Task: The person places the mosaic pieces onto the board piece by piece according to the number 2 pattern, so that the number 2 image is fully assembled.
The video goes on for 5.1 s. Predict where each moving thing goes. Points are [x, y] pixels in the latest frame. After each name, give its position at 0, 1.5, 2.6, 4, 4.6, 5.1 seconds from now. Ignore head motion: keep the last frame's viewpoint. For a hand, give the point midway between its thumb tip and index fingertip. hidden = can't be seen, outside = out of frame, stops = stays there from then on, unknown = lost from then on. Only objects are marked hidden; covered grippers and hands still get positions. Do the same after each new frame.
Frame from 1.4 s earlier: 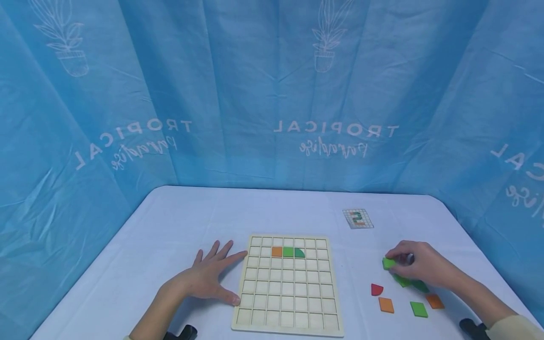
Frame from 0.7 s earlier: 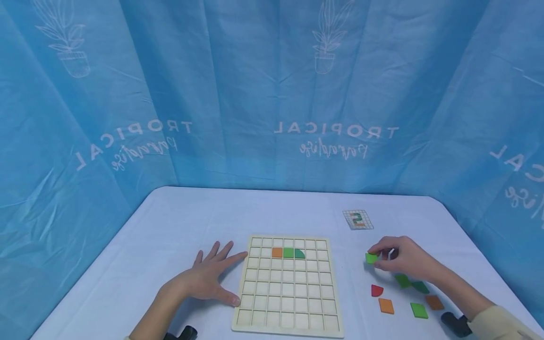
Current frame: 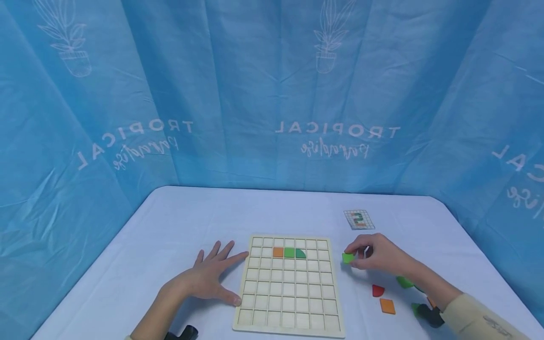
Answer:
light green square tile: [348, 258] [305, 261] [301, 265] stops
right hand: [340, 258] [297, 261] [293, 265] [312, 262] [338, 262] [364, 264]

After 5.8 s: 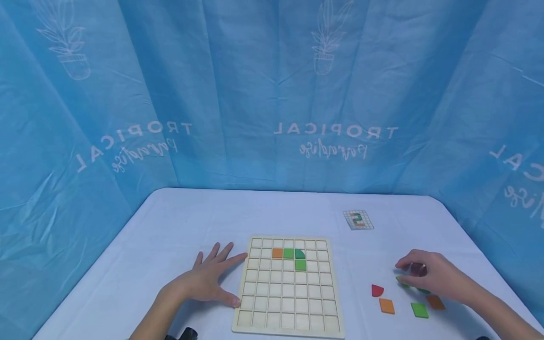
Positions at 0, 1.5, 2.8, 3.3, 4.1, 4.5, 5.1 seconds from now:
dark green quarter-circle tile: [422, 289] [422, 289] [419, 285] [415, 274] [393, 270] [379, 269] [353, 266]
right hand: [388, 274] [412, 287] [406, 285] [402, 275] [379, 270] [366, 269] [343, 265]

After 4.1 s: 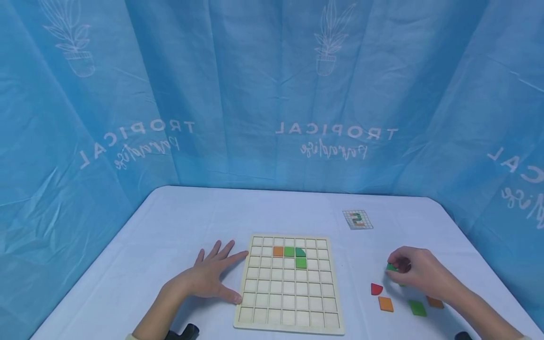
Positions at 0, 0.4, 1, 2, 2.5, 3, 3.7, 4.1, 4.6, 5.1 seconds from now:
dark green quarter-circle tile: [392, 268] [378, 267] [353, 263] [339, 262] [333, 262] [327, 264] [320, 268] [315, 270] [311, 274] [306, 274]
right hand: [379, 269] [366, 267] [343, 263] [330, 262] [324, 261] [318, 261] [312, 264] [309, 263] [303, 267] [301, 266]

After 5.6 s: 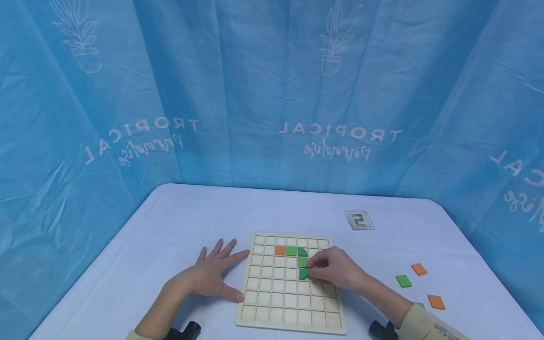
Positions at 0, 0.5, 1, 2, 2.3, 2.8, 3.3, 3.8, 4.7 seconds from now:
right hand: [301, 270] [299, 272] [297, 271] [308, 262] [317, 260] [332, 260] [351, 260] [375, 262] [392, 279]

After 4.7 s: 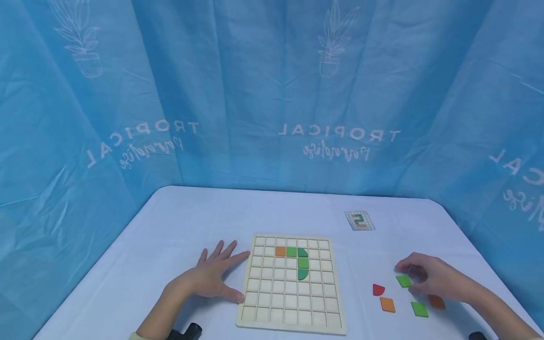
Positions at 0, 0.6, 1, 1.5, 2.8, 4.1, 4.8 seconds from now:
light green square tile: [404, 280] [404, 281] [402, 278] [392, 267] [344, 257] [310, 261] [297, 269]
right hand: [392, 278] [393, 282] [392, 278] [380, 266] [337, 257] [304, 260] [290, 269]

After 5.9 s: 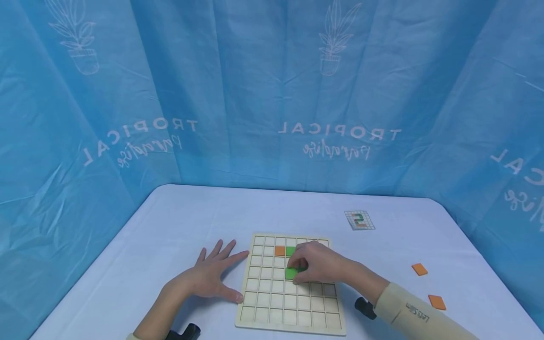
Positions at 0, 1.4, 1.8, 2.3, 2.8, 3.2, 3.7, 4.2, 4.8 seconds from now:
right hand: [283, 274] [330, 263] [350, 269] [363, 280] [365, 285] [364, 285] [363, 286] [365, 286] [368, 287]

